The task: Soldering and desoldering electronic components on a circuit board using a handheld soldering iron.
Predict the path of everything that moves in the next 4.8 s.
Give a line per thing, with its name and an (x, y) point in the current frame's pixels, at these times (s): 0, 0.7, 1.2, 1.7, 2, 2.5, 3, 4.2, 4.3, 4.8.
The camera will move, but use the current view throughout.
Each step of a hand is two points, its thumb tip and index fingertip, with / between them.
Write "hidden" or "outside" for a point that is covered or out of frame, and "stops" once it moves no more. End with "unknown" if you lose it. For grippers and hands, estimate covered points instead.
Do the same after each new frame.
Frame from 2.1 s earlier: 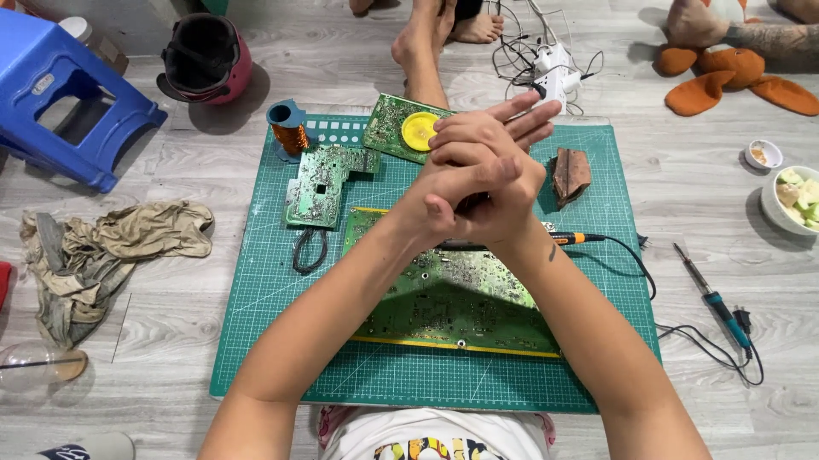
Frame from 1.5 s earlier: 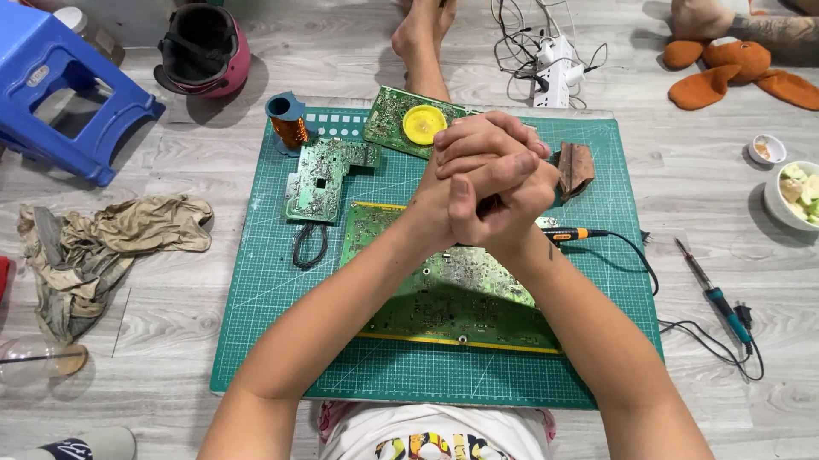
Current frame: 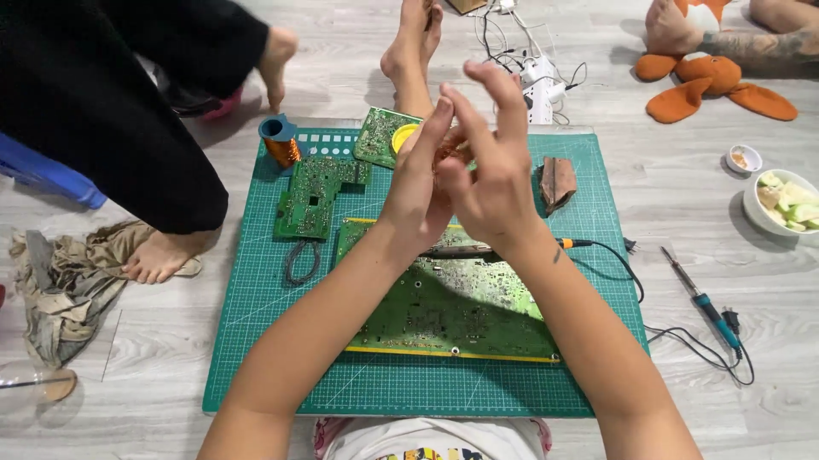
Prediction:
tangled copper wire ball: (454, 147) (482, 133) (513, 133) (486, 164) (467, 185) hidden hidden (445, 158) (436, 151) (439, 143)
left hand: (447, 108)/(478, 107) (458, 112)/(498, 98) (464, 118)/(465, 67) (469, 137)/(470, 72) (465, 145)/(477, 98) (496, 170)/(524, 139) (502, 163)/(510, 153) (440, 107)/(465, 90) (421, 104)/(444, 92) (427, 106)/(433, 70)
right hand: (494, 136)/(461, 79) (454, 143)/(453, 87) (486, 134)/(477, 103) (449, 157)/(436, 150) (431, 187)/(427, 148) (401, 224)/(420, 167) (424, 210)/(437, 152) (478, 121)/(480, 53) (499, 103)/(504, 43) (465, 161)/(466, 133)

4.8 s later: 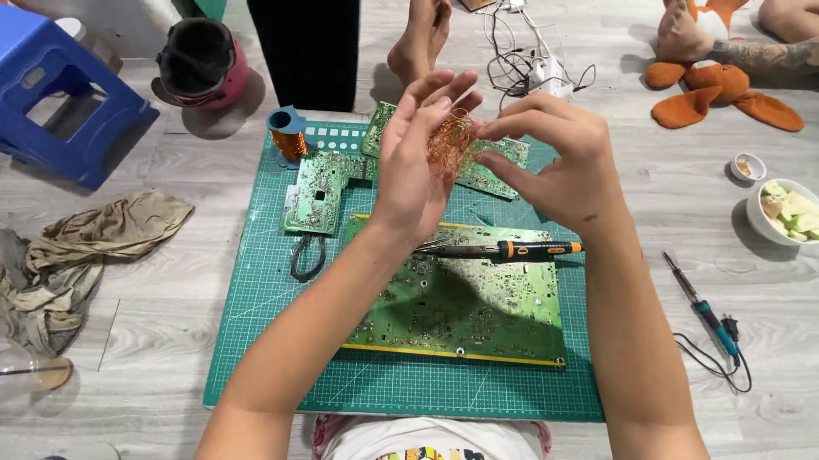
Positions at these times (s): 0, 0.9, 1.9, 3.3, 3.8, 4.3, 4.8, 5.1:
tangled copper wire ball: (454, 144) (540, 112) (495, 162) (524, 153) (520, 127) (543, 106) (647, 200) (608, 204)
left hand: (444, 107)/(451, 70) (523, 177)/(513, 67) (503, 192)/(514, 186) (514, 185)/(521, 105) (491, 127)/(503, 102) (511, 149)/(514, 83) (362, 205)/(371, 173) (365, 207)/(372, 178)
right hand: (480, 164)/(484, 136) (569, 89)/(568, 83) (460, 212)/(475, 140) (475, 166)/(515, 144) (514, 168)/(543, 70) (570, 123)/(581, 104) (659, 217)/(667, 206) (723, 184)/(743, 166)

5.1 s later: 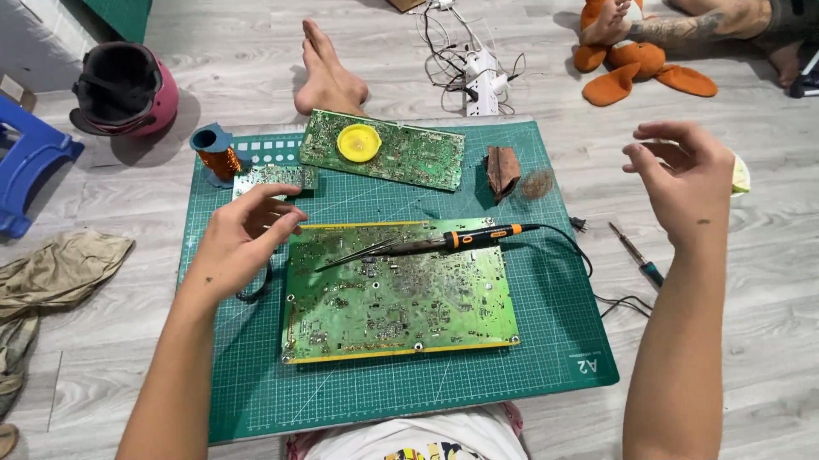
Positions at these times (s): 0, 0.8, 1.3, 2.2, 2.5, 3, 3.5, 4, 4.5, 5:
tangled copper wire ball: (536, 184) (535, 176) (513, 126) (422, 135) (406, 199) (415, 201) (431, 205) (455, 195) (262, 247) (217, 419)
left hand: (296, 222)/(301, 191) (288, 226)/(294, 201) (281, 232)/(288, 205) (280, 235)/(287, 207) (280, 236)/(287, 208) (279, 237)/(286, 209) (279, 235)/(283, 207) (279, 237)/(283, 209) (260, 231)/(256, 185) (149, 239)/(164, 221)
right hand: (631, 152)/(645, 133) (534, 176)/(529, 159) (523, 117)/(517, 102) (482, 73)/(487, 63) (413, 138)/(418, 118) (420, 199)/(418, 174) (506, 50)/(499, 27) (452, 207)/(454, 185) (522, 43)/(513, 31) (361, 301)/(341, 258)

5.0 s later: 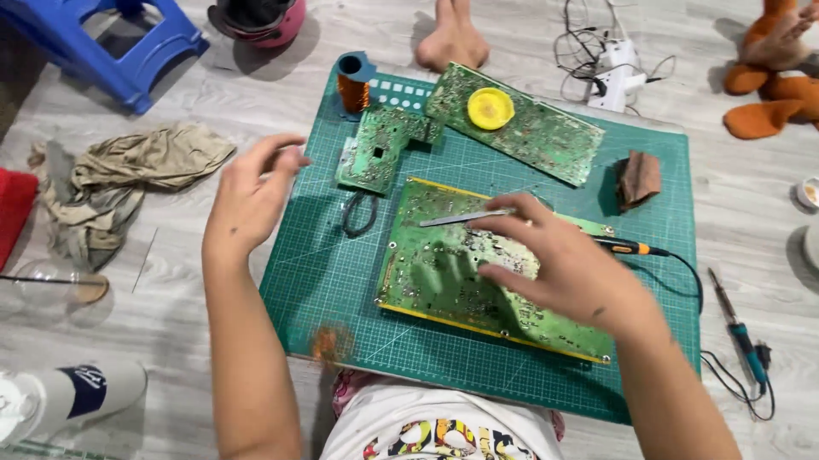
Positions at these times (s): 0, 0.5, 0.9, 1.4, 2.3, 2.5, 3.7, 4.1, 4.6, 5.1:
tangled copper wire ball: (331, 344) hidden hidden hidden hidden hidden (537, 239) (532, 238) (540, 238) (547, 247)
left hand: (291, 158)/(302, 144) (215, 193)/(216, 174) (206, 306)/(208, 304) (238, 347)/(224, 310) (431, 356)/(438, 287) (436, 356)/(469, 306) (558, 262)/(556, 238) (559, 268)/(546, 162) (557, 278)/(560, 251) (572, 289)/(586, 237)
right hand: (481, 274)/(470, 227) (340, 404)/(337, 392) (372, 382)/(364, 373) (364, 387)/(351, 377) (406, 375)/(401, 305) (435, 338)/(429, 299) (495, 267)/(539, 198) (513, 249)/(523, 213) (539, 245)/(539, 242) (554, 246)/(559, 263)

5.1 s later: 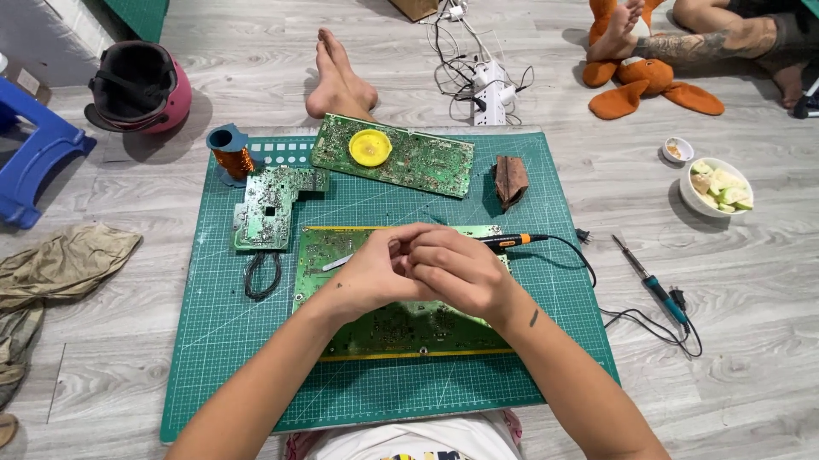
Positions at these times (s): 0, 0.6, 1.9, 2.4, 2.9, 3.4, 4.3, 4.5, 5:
tangled copper wire ball: (401, 261) (398, 262) hidden hidden (454, 258) (441, 259) (435, 264) (434, 265) hidden
left hand: (444, 291)/(453, 238) (439, 310)/(448, 246) (437, 318)/(455, 242) (441, 316)/(459, 246) (442, 332)/(443, 219) (436, 293)/(452, 227) (427, 298)/(445, 237) (424, 290)/(442, 235) (353, 303)/(363, 254)
right hand: (398, 260)/(413, 272) (397, 277)/(403, 284) (394, 295)/(399, 289) (394, 294)/(399, 295) (407, 267)/(430, 271) (406, 273)/(429, 274) (398, 283)/(418, 280) (393, 282)/(414, 281) (614, 262)/(608, 262)

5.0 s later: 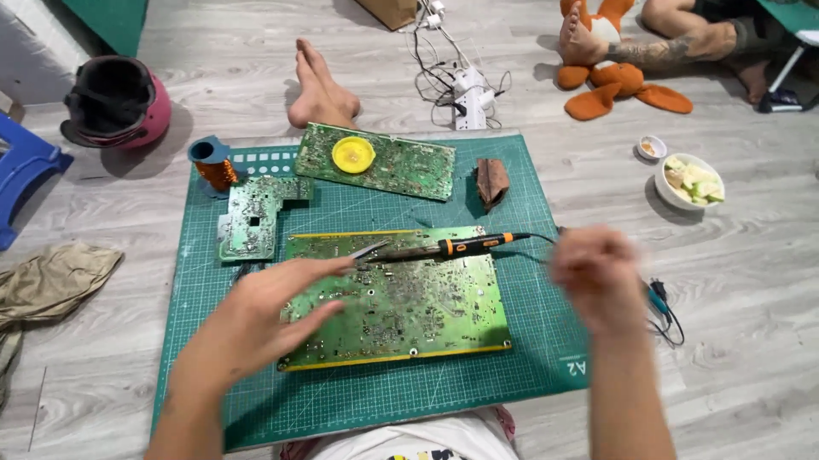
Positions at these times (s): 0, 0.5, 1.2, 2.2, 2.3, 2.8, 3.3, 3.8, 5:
black and orange soldering iron: (447, 248) (447, 248) (447, 248) (447, 248) (447, 248) (453, 243) (479, 222) (488, 226) (494, 235)
left hand: (341, 309)/(349, 260) (209, 328)/(211, 314) (219, 326)/(219, 311) (343, 234)/(350, 230) (339, 235)/(344, 232) (344, 254)/(343, 242) (349, 261)/(341, 253) (346, 264)/(338, 261) (348, 266)/(351, 259)
right hand: (590, 258)/(585, 258) outside (813, 358)/(803, 340) (479, 235)/(467, 217) (493, 227)/(479, 211) (503, 244)/(497, 225) (541, 188)/(545, 184) (557, 184)/(564, 189) (512, 205)/(512, 219)

